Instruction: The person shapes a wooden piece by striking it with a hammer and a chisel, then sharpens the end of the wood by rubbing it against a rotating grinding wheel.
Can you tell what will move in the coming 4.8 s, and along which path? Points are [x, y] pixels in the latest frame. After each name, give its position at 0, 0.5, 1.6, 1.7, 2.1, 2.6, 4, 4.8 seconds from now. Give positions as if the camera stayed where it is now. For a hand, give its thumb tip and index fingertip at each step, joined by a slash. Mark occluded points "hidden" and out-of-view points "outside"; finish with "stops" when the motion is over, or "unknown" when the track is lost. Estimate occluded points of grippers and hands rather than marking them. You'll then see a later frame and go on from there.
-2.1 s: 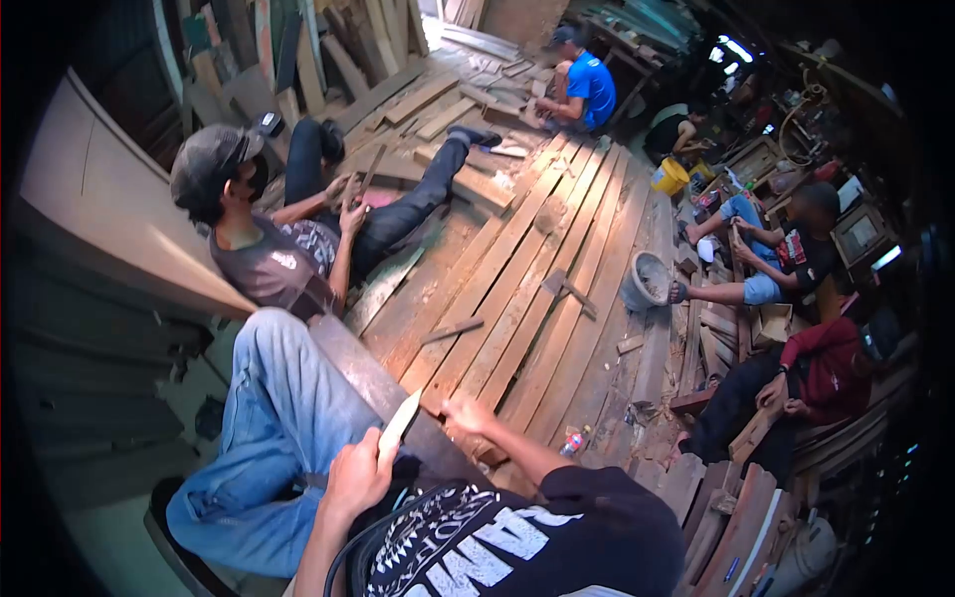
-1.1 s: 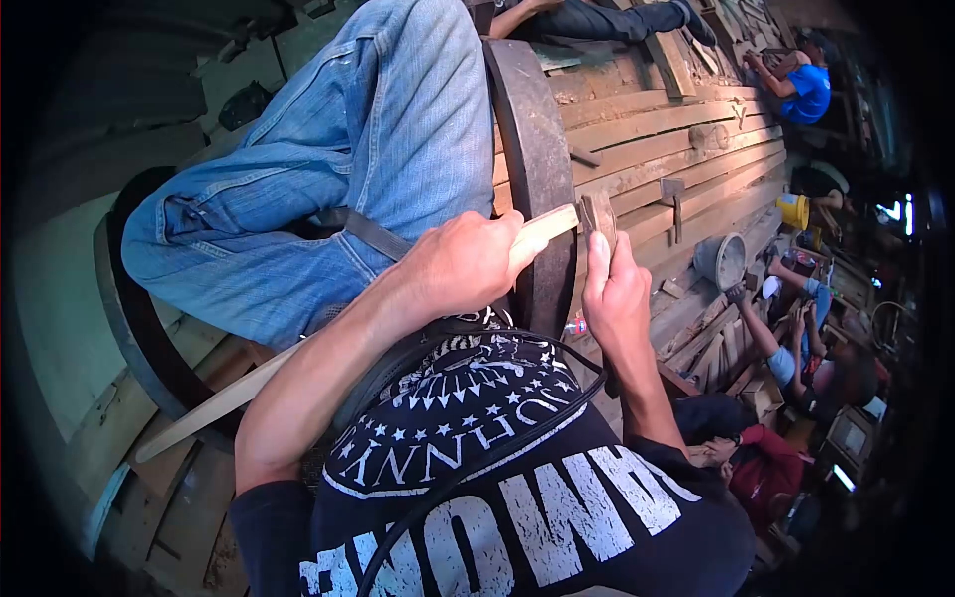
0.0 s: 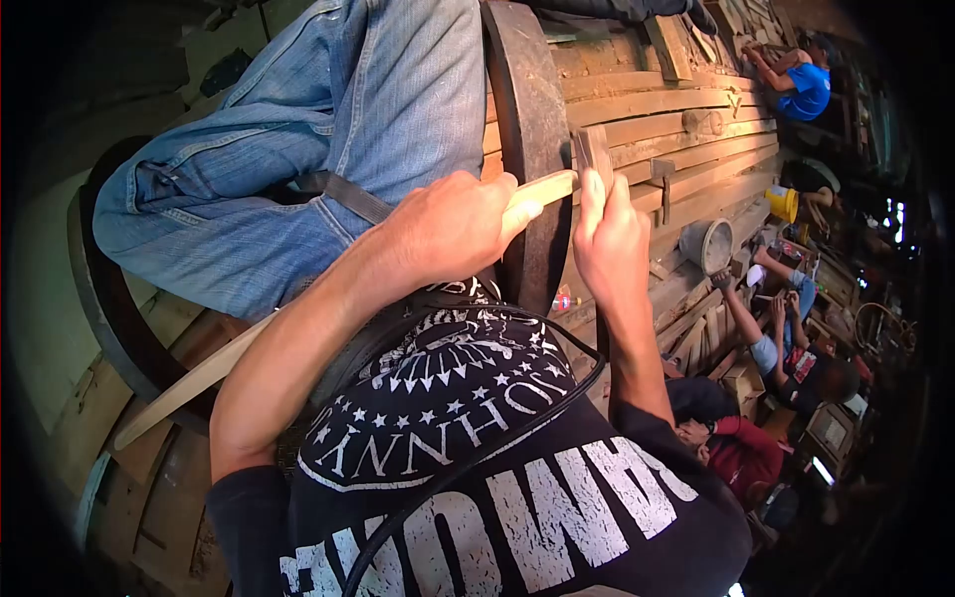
long brown sanding block: [595, 161] [604, 165] [609, 165] [608, 177] [602, 166] [608, 133] [618, 174] [602, 175]
right hand: [580, 177]/[597, 199] [591, 182]/[607, 204] [597, 177]/[611, 198] [596, 194]/[607, 214] [590, 182]/[604, 202] [608, 154]/[618, 173] [613, 188]/[610, 203] [599, 184]/[598, 197]

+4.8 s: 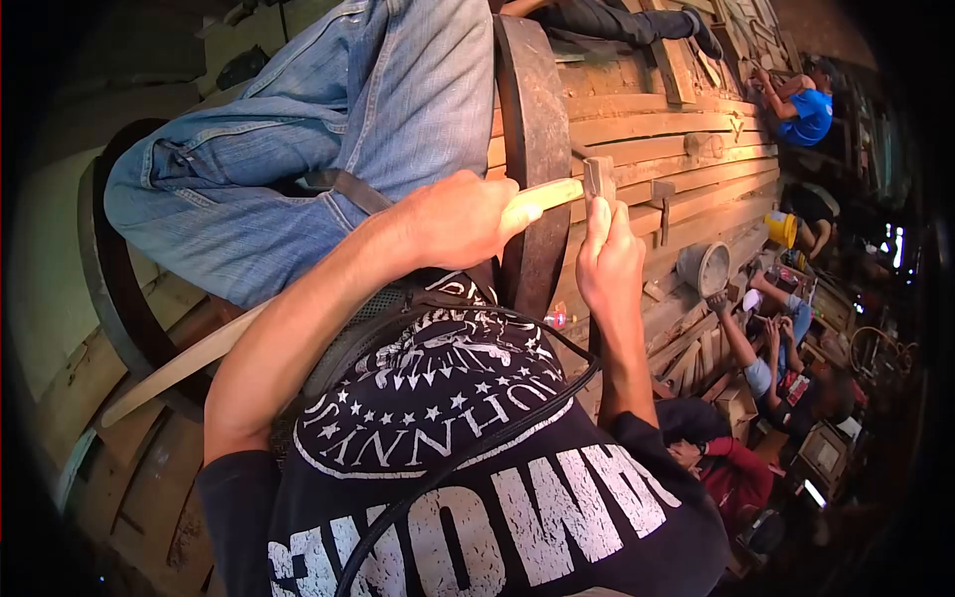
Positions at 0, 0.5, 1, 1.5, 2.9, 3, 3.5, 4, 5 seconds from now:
long pointed pale wooden stick: [536, 199] [532, 199] [533, 199] [532, 198] [532, 198] [535, 198] [534, 200] [547, 230] [561, 254]
long brown sanding block: [600, 185] [637, 215] [607, 181] [605, 162] [601, 168] [610, 165] [611, 177] [635, 185] [675, 258]
left hand: [537, 214]/[503, 215] [527, 217]/[503, 220] [532, 212]/[502, 214] [531, 210]/[503, 213] [531, 214]/[503, 216] [539, 210]/[511, 213] [535, 207]/[507, 208] [544, 257]/[508, 236] [551, 286]/[522, 258]
right hand: [597, 193]/[595, 207] [644, 201]/[626, 221] [603, 184]/[603, 199] [598, 173]/[605, 192] [602, 182]/[607, 195] [609, 177]/[614, 191] [611, 187]/[618, 200] [636, 193]/[621, 203] [619, 239]/[637, 209]

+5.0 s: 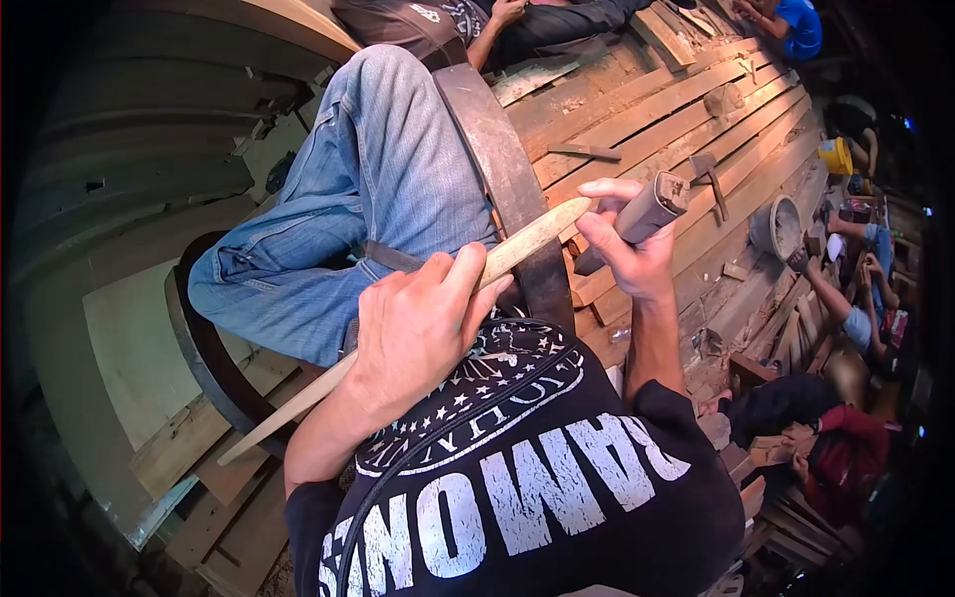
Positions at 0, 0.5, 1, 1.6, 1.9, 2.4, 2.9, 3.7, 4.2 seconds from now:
long pointed pale wooden stick: [507, 254] [504, 251] [502, 242] [493, 223] stops
long brown sanding block: [642, 218] [647, 217] [648, 227] [617, 208] [569, 188] [538, 179] [529, 177] [537, 185] [522, 169]
left hand: [507, 284]/[472, 267] [503, 281]/[470, 266] [505, 268]/[470, 257] [494, 246]/[459, 251] [492, 233]/[467, 242] [496, 234]/[469, 240] [501, 231]/[478, 227] [495, 232]/[477, 239] [502, 233]/[478, 240]
right hand: [576, 222]/[579, 187] [574, 220]/[589, 190] [575, 218]/[583, 184] [561, 213]/[573, 180] [573, 194]/[582, 151] [551, 198]/[544, 144] [533, 199]/[532, 142] [542, 207]/[541, 151] [527, 191]/[527, 135]

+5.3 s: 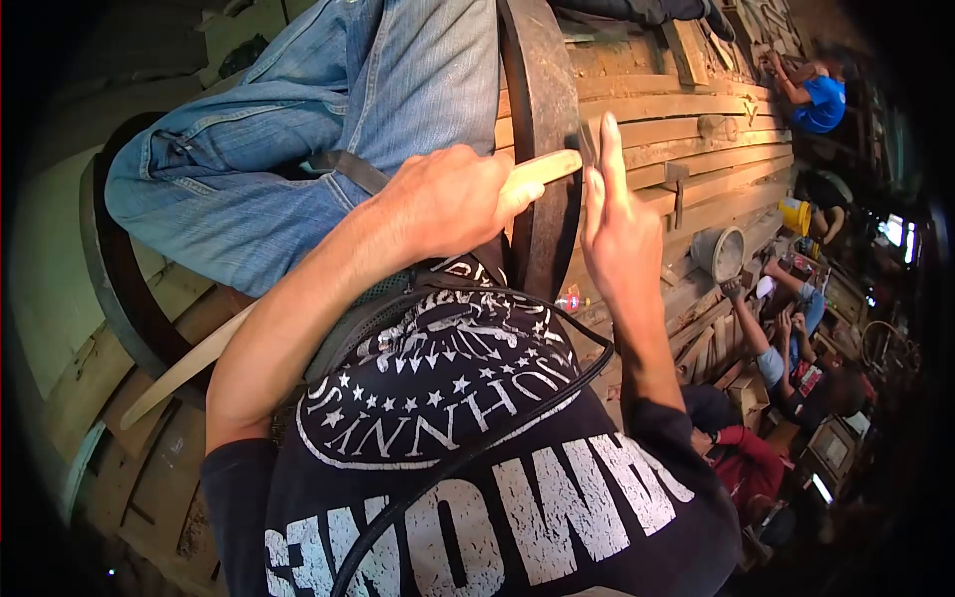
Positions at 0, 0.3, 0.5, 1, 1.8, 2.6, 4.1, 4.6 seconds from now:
long brown sanding block: [591, 146] [588, 135] [591, 125] [595, 145] [601, 135] [600, 137] [601, 136] [605, 146]
left hand: [529, 193]/[488, 181] [523, 190]/[551, 153] [545, 200]/[511, 185] [534, 193]/[492, 186] [533, 193]/[492, 189] [534, 193]/[496, 187] [532, 197]/[499, 179] [536, 202]/[504, 179]
right hand: [586, 176]/[608, 121] [584, 161]/[606, 107] [587, 152]/[609, 98] [590, 160]/[611, 106] [604, 158]/[622, 104] [596, 162]/[616, 106] [600, 164]/[619, 110] [602, 172]/[623, 118]

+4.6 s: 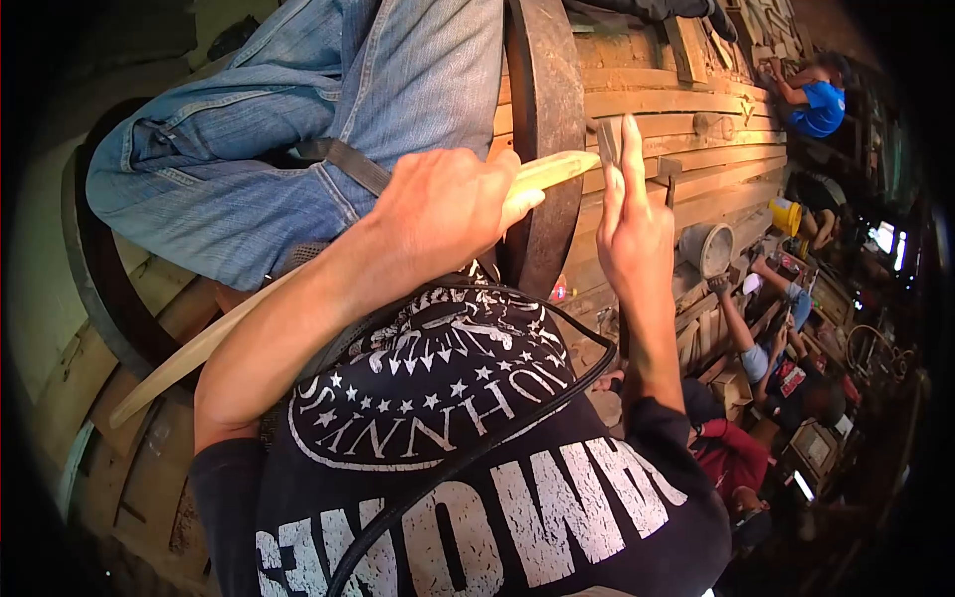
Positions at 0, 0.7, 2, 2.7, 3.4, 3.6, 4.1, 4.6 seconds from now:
long pointed pale wooden stick: [534, 176] [537, 175] [540, 162] [552, 152] [542, 160] [539, 162] [532, 171] [532, 180]
long brown sanding block: [610, 146] [608, 131] [611, 145] [613, 155] [609, 142] [611, 138] [614, 147] [611, 169]
left hand: [538, 203]/[505, 176] [539, 199]/[503, 177] [549, 179]/[497, 205] [542, 157]/[469, 193] [538, 180]/[487, 208] [547, 187]/[506, 201] [535, 198]/[474, 216] [537, 200]/[487, 208]
right hand: [605, 173]/[631, 119] [604, 165]/[630, 110] [597, 163]/[635, 114] [613, 170]/[637, 133] [599, 169]/[628, 123] [599, 166]/[629, 120] [619, 167]/[638, 124] [614, 193]/[632, 145]

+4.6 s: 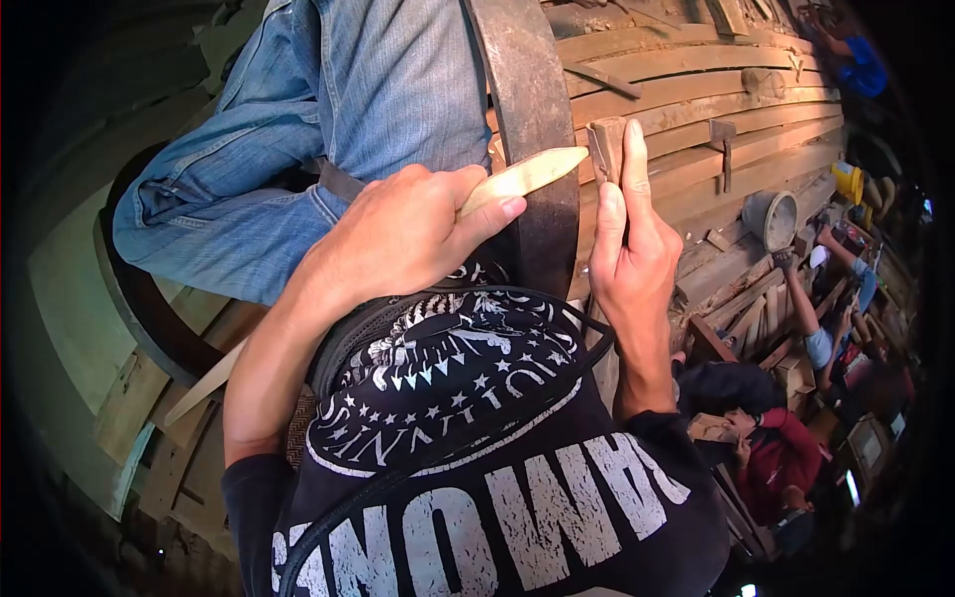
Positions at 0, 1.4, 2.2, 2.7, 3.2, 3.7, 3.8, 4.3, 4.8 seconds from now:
long pointed pale wooden stick: [510, 182] [508, 184] [511, 183] [510, 182] [506, 163] stops
long brown sanding block: [607, 155] [588, 129] [623, 100] [595, 143] [612, 135] [602, 134] [591, 129] [646, 134] [590, 136]
left hand: [512, 207]/[466, 218] [510, 216]/[470, 205] [514, 222]/[472, 209] [513, 211]/[464, 213] [515, 181]/[441, 231] [508, 189]/[464, 185] [504, 178]/[461, 182] [507, 196]/[457, 185] [507, 189]/[463, 197]
right hand: [615, 185]/[630, 121] [587, 169]/[611, 97] [624, 137]/[640, 80] [605, 168]/[625, 102] [620, 159]/[643, 99] [599, 160]/[627, 95] [586, 155]/[612, 94] [636, 156]/[673, 101] [589, 166]/[608, 104]

